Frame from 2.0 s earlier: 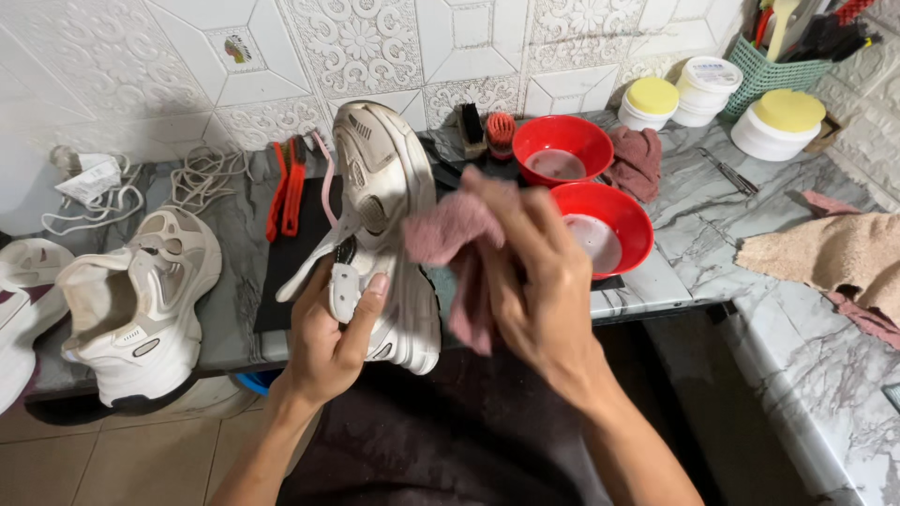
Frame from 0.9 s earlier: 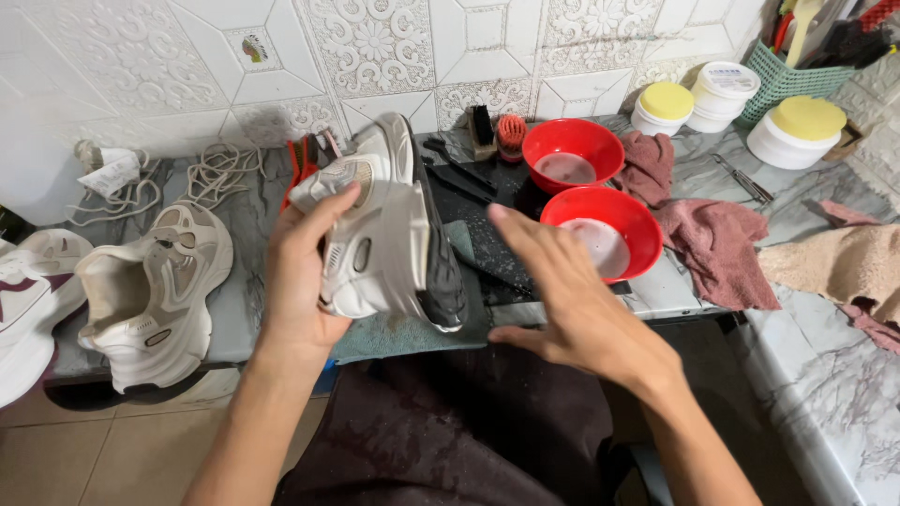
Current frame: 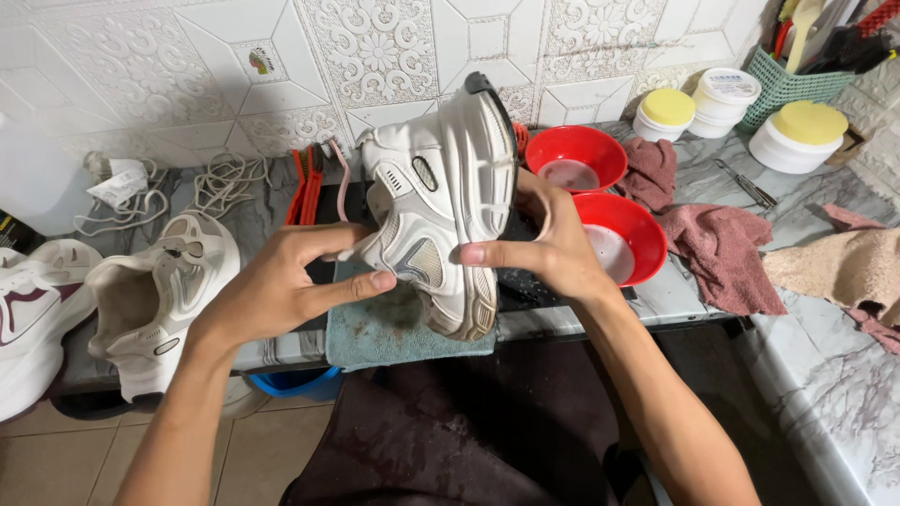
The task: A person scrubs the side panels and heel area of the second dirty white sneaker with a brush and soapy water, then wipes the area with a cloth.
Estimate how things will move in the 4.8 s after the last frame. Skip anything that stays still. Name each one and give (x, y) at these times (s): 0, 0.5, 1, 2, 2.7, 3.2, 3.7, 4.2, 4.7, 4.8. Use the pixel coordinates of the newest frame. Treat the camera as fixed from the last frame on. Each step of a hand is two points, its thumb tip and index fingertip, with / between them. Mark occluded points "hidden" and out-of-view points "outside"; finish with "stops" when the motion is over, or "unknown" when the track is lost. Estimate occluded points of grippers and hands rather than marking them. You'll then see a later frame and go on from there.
dirty white sneaker: (439, 211) (477, 232) (402, 251) (383, 251) (460, 281) (448, 267) (451, 260) (472, 267) stops
black scrubbing brush: hidden hidden hidden (634, 227) (556, 268) (645, 187) (641, 191) (546, 264) (571, 260) (565, 276)
left hand: (389, 290)/(394, 275) (368, 348)/(386, 302) (394, 258)/(403, 268) (375, 232)/(363, 206) (476, 294)/(457, 291) (457, 273)/(440, 275) (452, 261)/(439, 258) (482, 273)/(471, 273) (496, 280)/(481, 275) (494, 271)/(480, 269)
right hand: (465, 254)/(468, 186) (501, 210)/(485, 204) (470, 176)/(455, 224) (653, 221)/(648, 224) (545, 290)/(541, 283) (634, 197)/(634, 179) (638, 202)/(635, 189) (548, 274)/(566, 267) (537, 289)/(557, 288) (528, 304)/(546, 301)

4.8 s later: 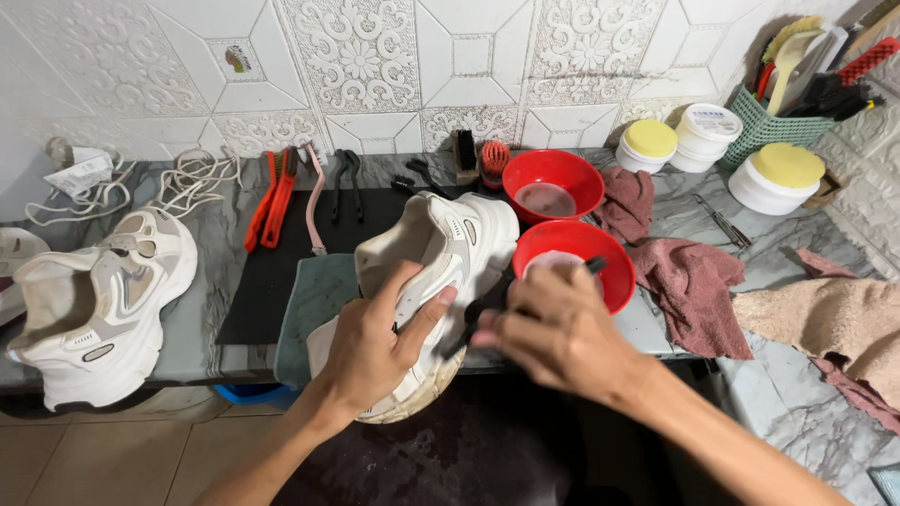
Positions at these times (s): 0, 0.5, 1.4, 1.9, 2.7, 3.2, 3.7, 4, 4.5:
dirty white sneaker: (429, 292) (394, 282) (412, 291) (380, 274) (413, 290) (401, 279) (372, 271) (353, 266) (381, 268)
black scrubbing brush: (517, 309) (606, 242) (514, 319) (593, 276) (495, 298) (494, 291) (569, 189) (595, 186) (600, 230)
left hand: (446, 298)/(433, 294) (393, 273)/(372, 268) (433, 307)/(416, 308) (382, 274)/(368, 281) (437, 307)/(424, 304) (425, 299)/(414, 292) (382, 267)/(355, 277) (348, 263)/(331, 267) (381, 264)/(371, 264)
right hand: (476, 337)/(496, 334) (620, 253)/(602, 238) (489, 352)/(470, 347) (600, 278)/(591, 273) (479, 322)/(490, 305) (462, 323)/(476, 308) (585, 191)/(573, 184) (602, 196)/(592, 178) (619, 244)/(605, 226)

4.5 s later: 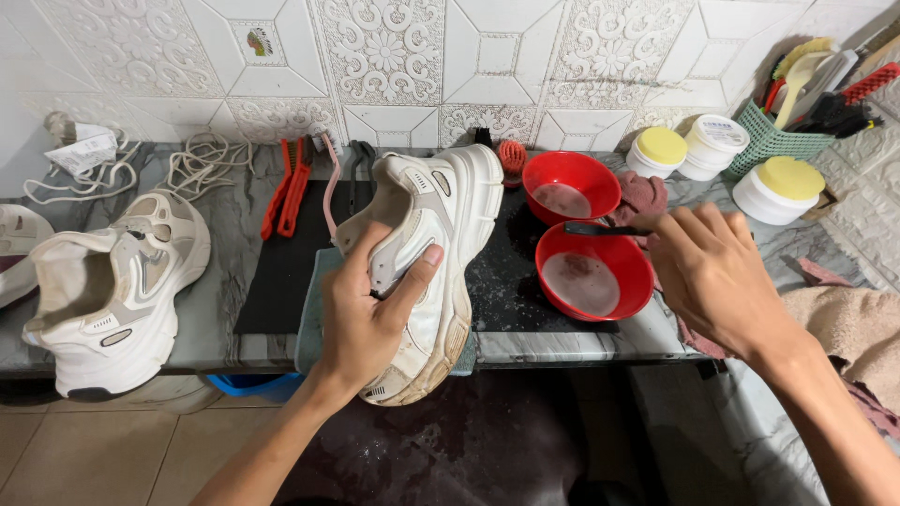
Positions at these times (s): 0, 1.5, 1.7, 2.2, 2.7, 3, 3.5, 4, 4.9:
dirty white sneaker: (429, 260) (414, 256) (416, 257) (434, 271) (430, 264) (421, 266) (405, 252) (428, 255) (403, 259)
black scrubbing brush: (630, 231) (628, 268) (617, 235) (500, 326) (490, 333) (511, 311) (633, 273) (521, 335) (614, 245)
left hand: (431, 256)/(418, 256) (418, 249)/(396, 260) (426, 257)/(416, 255) (453, 286)/(436, 289) (450, 274)/(433, 286) (435, 263)/(429, 273) (401, 246)/(385, 252) (433, 259)/(417, 274) (406, 259)/(389, 270)
right hand: (649, 245)/(636, 227) (632, 273)/(629, 259) (632, 249)/(625, 232) (462, 366)/(481, 343) (455, 377)/(469, 364) (478, 334)/(493, 313) (627, 275)/(629, 268) (497, 368)/(485, 347) (619, 252)/(613, 238)

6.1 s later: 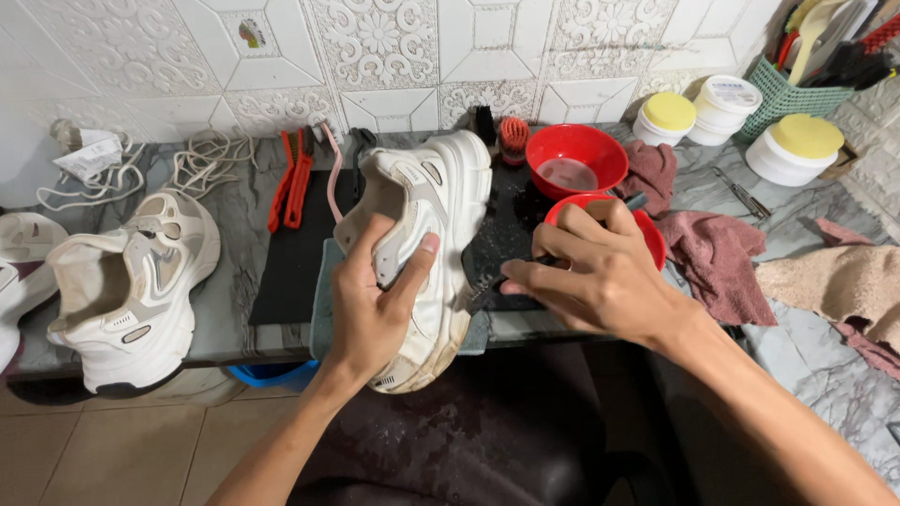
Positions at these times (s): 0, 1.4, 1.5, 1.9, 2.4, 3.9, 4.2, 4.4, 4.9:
dirty white sneaker: (425, 246) (421, 241) (432, 244) (426, 247) (406, 251) (433, 254) (432, 256) (427, 258) (411, 254)
black scrubbing brush: (541, 261) (559, 281) (540, 312) (528, 311) (583, 209) (520, 312) (524, 292) (532, 315) (602, 215)
left hand: (431, 244)/(411, 262) (426, 230)/(412, 244) (439, 232)/(421, 250) (427, 228)/(405, 247) (412, 234)/(400, 242) (440, 237)/(424, 249) (448, 241)/(427, 258) (440, 246)/(416, 262) (428, 246)/(400, 265)
right hand: (503, 287)/(504, 269) (543, 310)/(541, 290) (504, 337)/(505, 328) (491, 350)/(486, 326) (546, 226)/(588, 214) (483, 356)/(489, 334) (492, 305)/(510, 302) (485, 336)/(507, 337) (574, 225)/(587, 198)

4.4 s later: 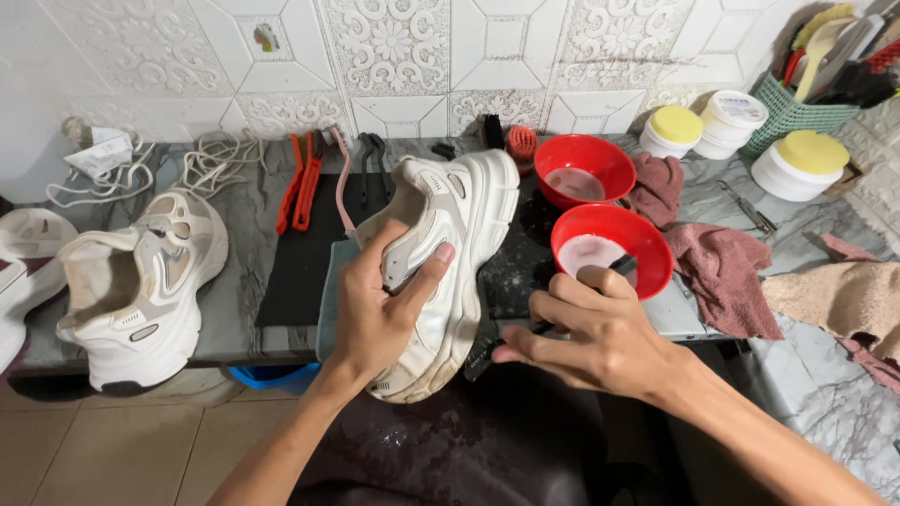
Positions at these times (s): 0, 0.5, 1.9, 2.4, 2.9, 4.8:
dirty white sneaker: (439, 264) (424, 259) (457, 276) (455, 274) (453, 259) (403, 243)
black scrubbing brush: (543, 323) (612, 226) (549, 278) (560, 289) (563, 305) (512, 291)
left hand: (452, 252)/(427, 268) (441, 252)/(413, 270) (458, 284)/(426, 302) (458, 276)/(424, 298) (456, 270)/(428, 286) (403, 232)/(375, 250)
right hand: (495, 344)/(517, 344) (584, 234)/(598, 208) (530, 301)/(565, 288) (517, 328)/(527, 309) (510, 338)/(527, 311) unknown

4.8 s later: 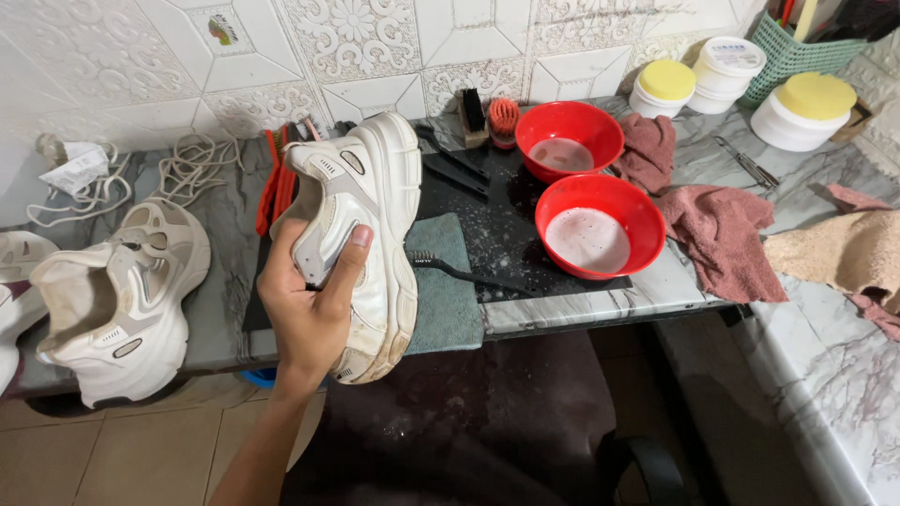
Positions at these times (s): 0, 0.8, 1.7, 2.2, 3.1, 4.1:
dirty white sneaker: (363, 239) (385, 238) (354, 211) (319, 212) (320, 215) (343, 218)
pink wiping cloth: (723, 236) (593, 254) (473, 367) (576, 311) (701, 232) (701, 232)
black scrubbing brush: (471, 275) (471, 275) (471, 275) (471, 275) (454, 249) (608, 202)
left hand: (360, 227)/(334, 249) (393, 243)/(380, 243) (356, 215)/(339, 232) (298, 188)/(284, 192) (362, 245)/(271, 186) (370, 242)/(289, 189)

